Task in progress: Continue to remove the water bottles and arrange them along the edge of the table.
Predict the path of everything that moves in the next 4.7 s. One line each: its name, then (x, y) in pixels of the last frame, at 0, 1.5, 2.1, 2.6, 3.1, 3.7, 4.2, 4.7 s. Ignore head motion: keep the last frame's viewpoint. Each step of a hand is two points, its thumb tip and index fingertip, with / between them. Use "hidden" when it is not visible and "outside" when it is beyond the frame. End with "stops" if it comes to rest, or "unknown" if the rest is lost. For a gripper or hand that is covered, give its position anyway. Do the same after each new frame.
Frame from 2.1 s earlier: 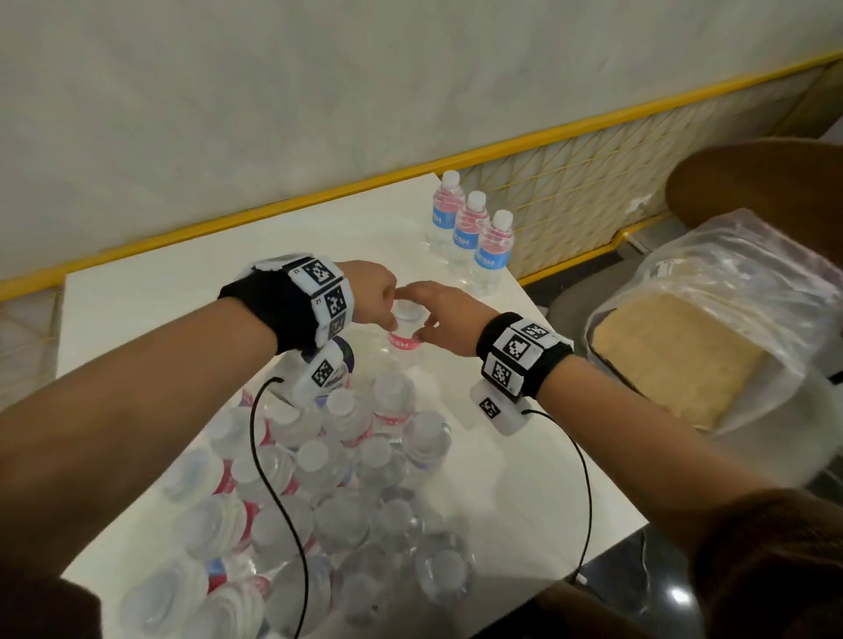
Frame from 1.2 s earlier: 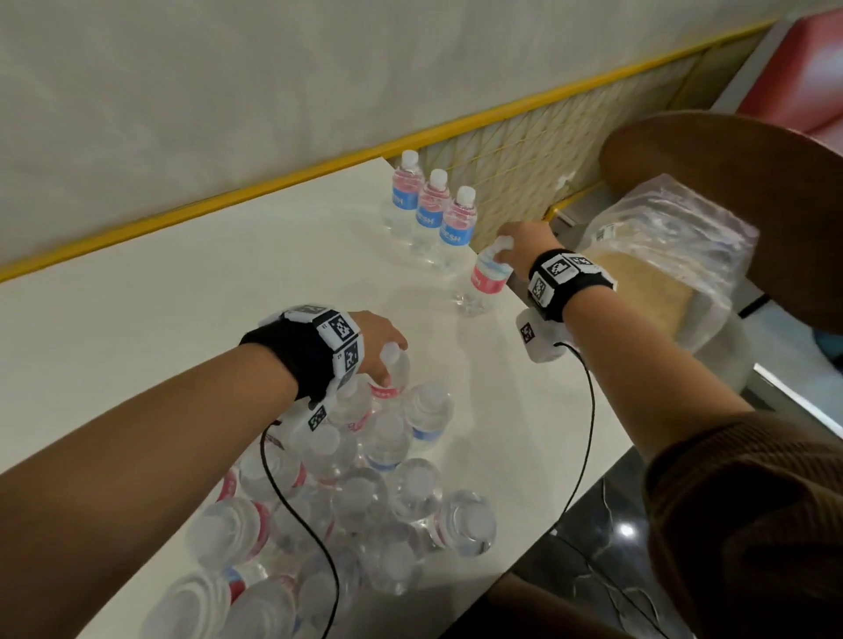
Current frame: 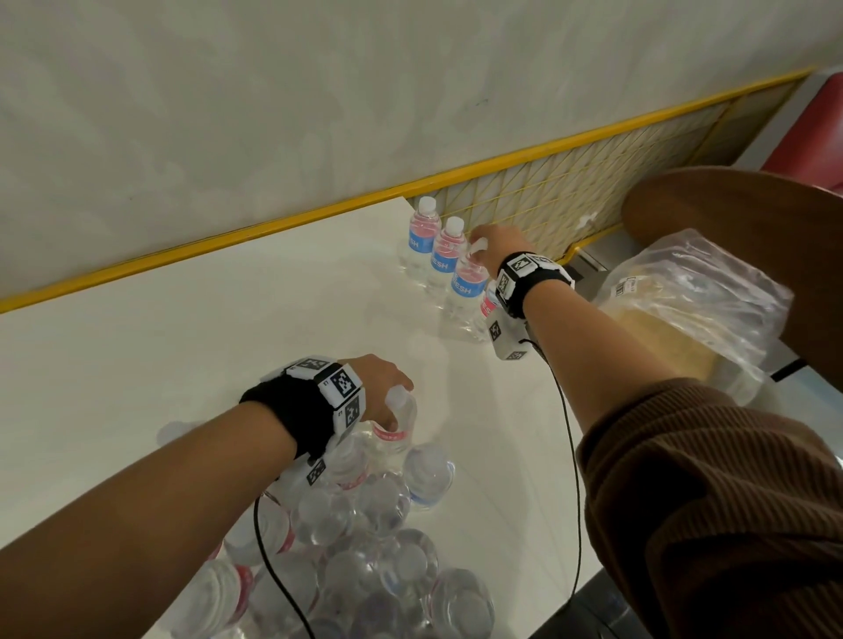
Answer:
small clear water bottle: (489, 308) (508, 300) (509, 296) (511, 294) (546, 293) stops
small clear water bottle: (394, 418) (445, 352) (448, 348) (448, 348) (465, 350) (523, 330) (520, 325) (525, 323)
small clear water bottle: (428, 474) (428, 474) (428, 474) (428, 474) (428, 474) (428, 474) (429, 464) (446, 399)
left hand: (398, 420)/(413, 376) (459, 349)/(460, 330) (462, 345)/(460, 322) (461, 347)/(460, 326) (484, 346)/(467, 327) (456, 467)/(472, 438) (453, 437)/(460, 438) (477, 401)/(472, 367)
right hand: (473, 256)/(470, 242) (493, 285)/(505, 265) (487, 304)/(499, 268) (490, 303)/(503, 267) (445, 382)/(465, 331) (502, 354)/(537, 321) (507, 340)/(531, 309) (512, 341)/(535, 311)

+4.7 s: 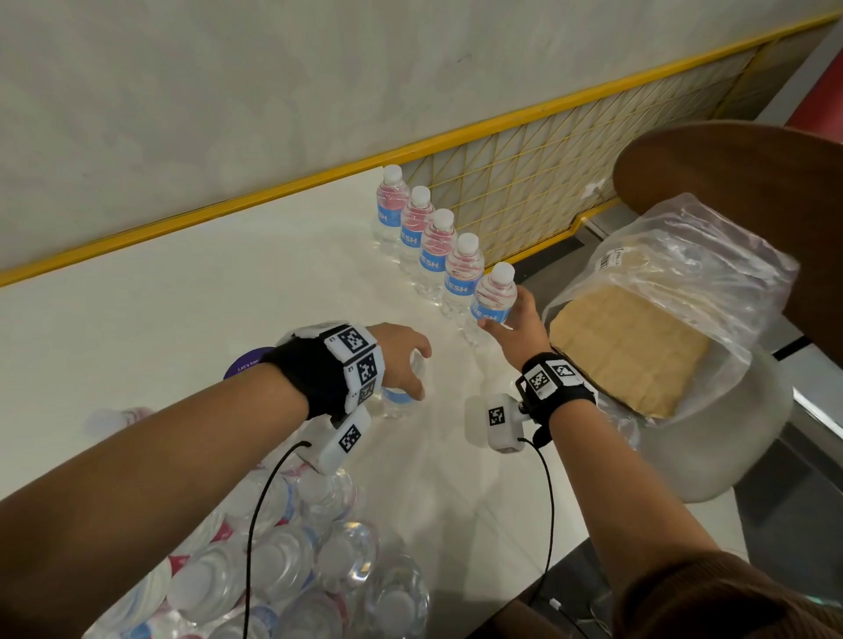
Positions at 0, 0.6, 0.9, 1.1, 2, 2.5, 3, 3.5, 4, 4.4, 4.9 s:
small clear water bottle: (402, 383) (401, 386) (400, 386) (401, 385) (481, 362) (521, 333) (515, 333) stops
left hand: (427, 387)/(429, 350) (421, 386)/(427, 349) (421, 385)/(426, 349) (422, 385)/(427, 349) (460, 361)/(443, 338) (460, 337)/(453, 309) (469, 300)/(507, 263) (469, 296)/(504, 263) (475, 288)/(512, 263) (470, 290)/(507, 266) (446, 344)/(458, 323)
right hand: (480, 320)/(507, 288) (475, 318)/(505, 292) (475, 317)/(506, 292) (474, 318)/(505, 292) (460, 379)/(488, 341) (502, 353)/(527, 318) (501, 354)/(526, 315) (501, 357)/(526, 319) (498, 356)/(526, 318) (495, 357)/(523, 321) (490, 396)/(517, 365)

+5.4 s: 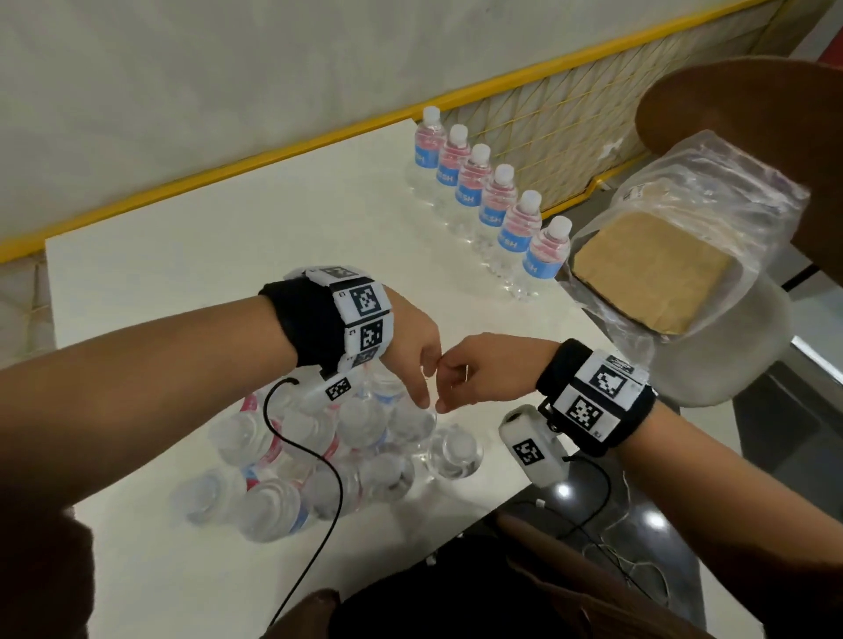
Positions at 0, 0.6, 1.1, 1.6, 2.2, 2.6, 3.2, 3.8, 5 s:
small clear water bottle: (411, 422) (425, 403) (438, 263) (420, 222) (391, 165) (396, 160) (403, 156) (402, 125) (399, 151)
small clear water bottle: (453, 452) (465, 424) (476, 275) (473, 249) (447, 222) (434, 201) (434, 201) (421, 194) (419, 181)
left hand: (441, 400)/(438, 366) (438, 377)/(435, 361) (453, 238)/(430, 231) (431, 232)/(419, 220) (394, 170)/(380, 136) (394, 159)/(387, 132) (396, 154)/(390, 125) (434, 179)/(418, 160) (405, 193)/(388, 153)
right hand: (431, 407)/(448, 402) (463, 411)/(456, 393) (482, 253)/(474, 239) (461, 274)/(485, 246) (440, 233)/(461, 221) (426, 229)/(450, 210) (425, 242)/(449, 208) (419, 236)/(446, 205) (406, 219)/(429, 180)

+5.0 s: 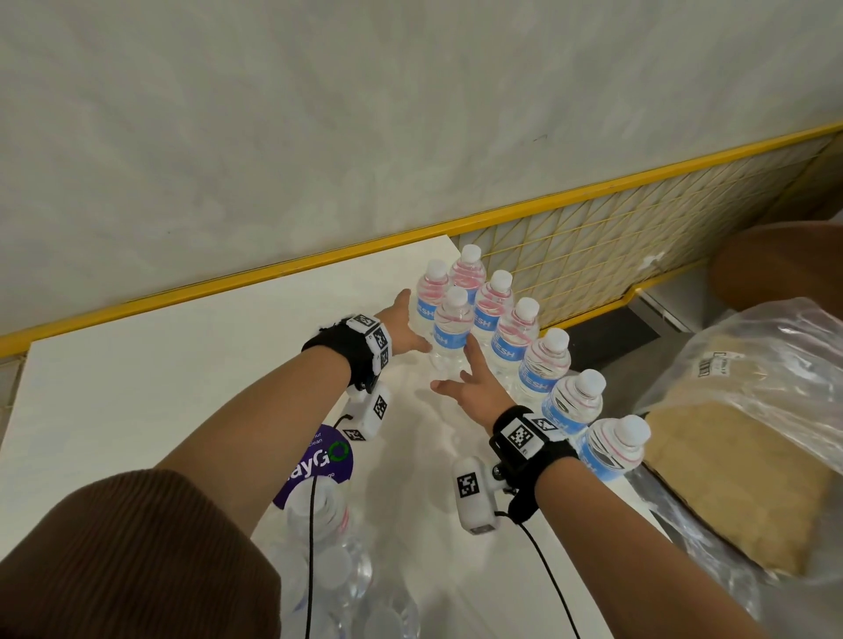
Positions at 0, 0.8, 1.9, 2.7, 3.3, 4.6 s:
small clear water bottle: (340, 574) (340, 574) (340, 574) (340, 574) (352, 586) (458, 358)
small clear water bottle: (385, 623) (385, 623) (385, 623) (385, 623) (404, 608) (489, 404)
left hand: (432, 344)/(418, 293) (452, 337)/(429, 280) (437, 354)/(409, 307) (376, 551)/(388, 521) (363, 587)/(382, 551) (469, 386)/(457, 354)
right hand: (431, 380)/(462, 329) (428, 383)/(466, 336) (434, 413)/(436, 386) (361, 630)/(362, 602) outside/(393, 565) (479, 420)/(508, 395)

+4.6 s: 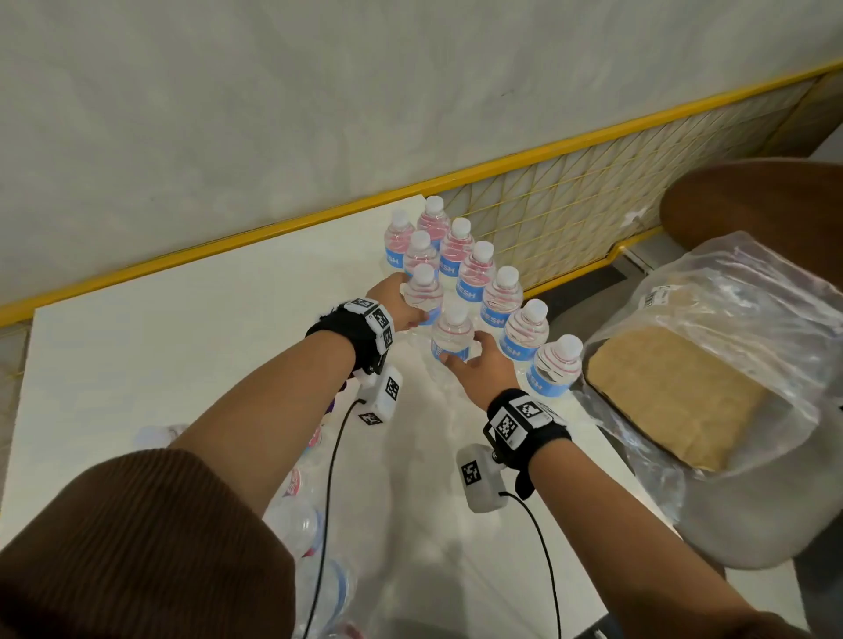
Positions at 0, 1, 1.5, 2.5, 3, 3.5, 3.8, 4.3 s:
small clear water bottle: (421, 298) (438, 289) stops
small clear water bottle: (452, 339) (462, 326) (462, 326) (463, 316) stops
small clear water bottle: (300, 604) (300, 604) (300, 604) (300, 604) (300, 604) (320, 606) (333, 607) (469, 401)
small clear water bottle: outside outside outside outside outside outside outside (504, 437)
left hand: (430, 321)/(421, 295) (416, 393)/(427, 379) (440, 334)/(438, 300) (427, 373)/(416, 357) (317, 527)/(350, 514) outside/(332, 598) (352, 580)/(352, 569) (479, 385)/(480, 361)
right hand: (440, 350)/(469, 331) (458, 356)/(485, 334) (438, 371)/(482, 334) (412, 422)/(413, 401) (290, 628)/(295, 603) outside outside (513, 426)/(503, 404)

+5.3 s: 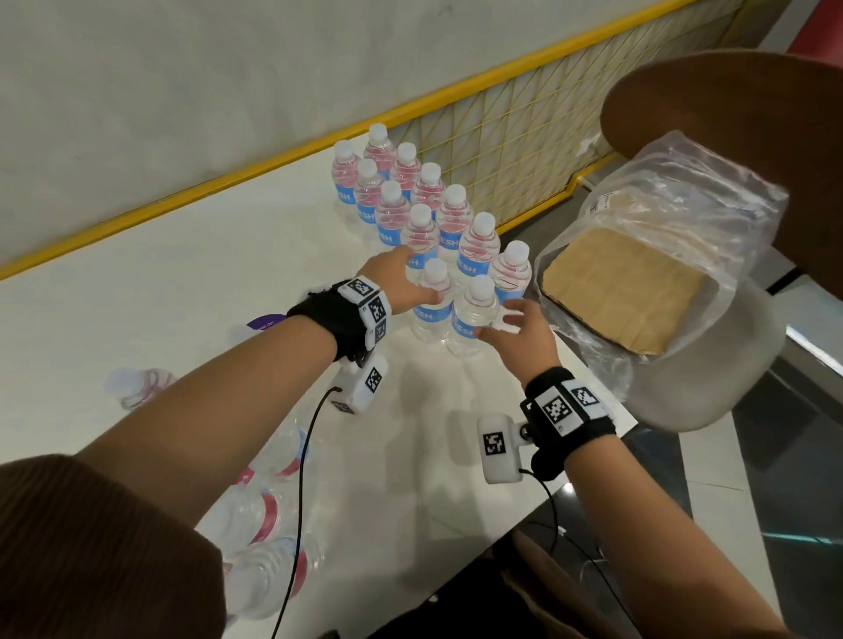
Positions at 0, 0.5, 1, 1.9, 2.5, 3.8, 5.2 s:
small clear water bottle: (432, 298) (433, 277) stops
small clear water bottle: (473, 314) (466, 306) (464, 301) (473, 292) stops
small clear water bottle: (255, 352) (255, 352) (255, 352) (255, 352) (267, 353) (308, 241) (304, 218)
small clear water bottle: (274, 444) (274, 444) (274, 444) (274, 444) (294, 433) (340, 255) (342, 235)
left hand: (442, 295)/(416, 257) (443, 298)/(422, 300) (446, 291)/(432, 292) (309, 315)/(304, 301) (273, 328)/(264, 320) (318, 245)/(306, 226) (345, 249)/(286, 201)
right hand: (473, 328)/(500, 304) (460, 322)/(481, 323) (450, 318)/(478, 322) (314, 398)/(312, 385) (293, 426)/(280, 409) (338, 231)/(319, 224) (334, 294)/(363, 248)

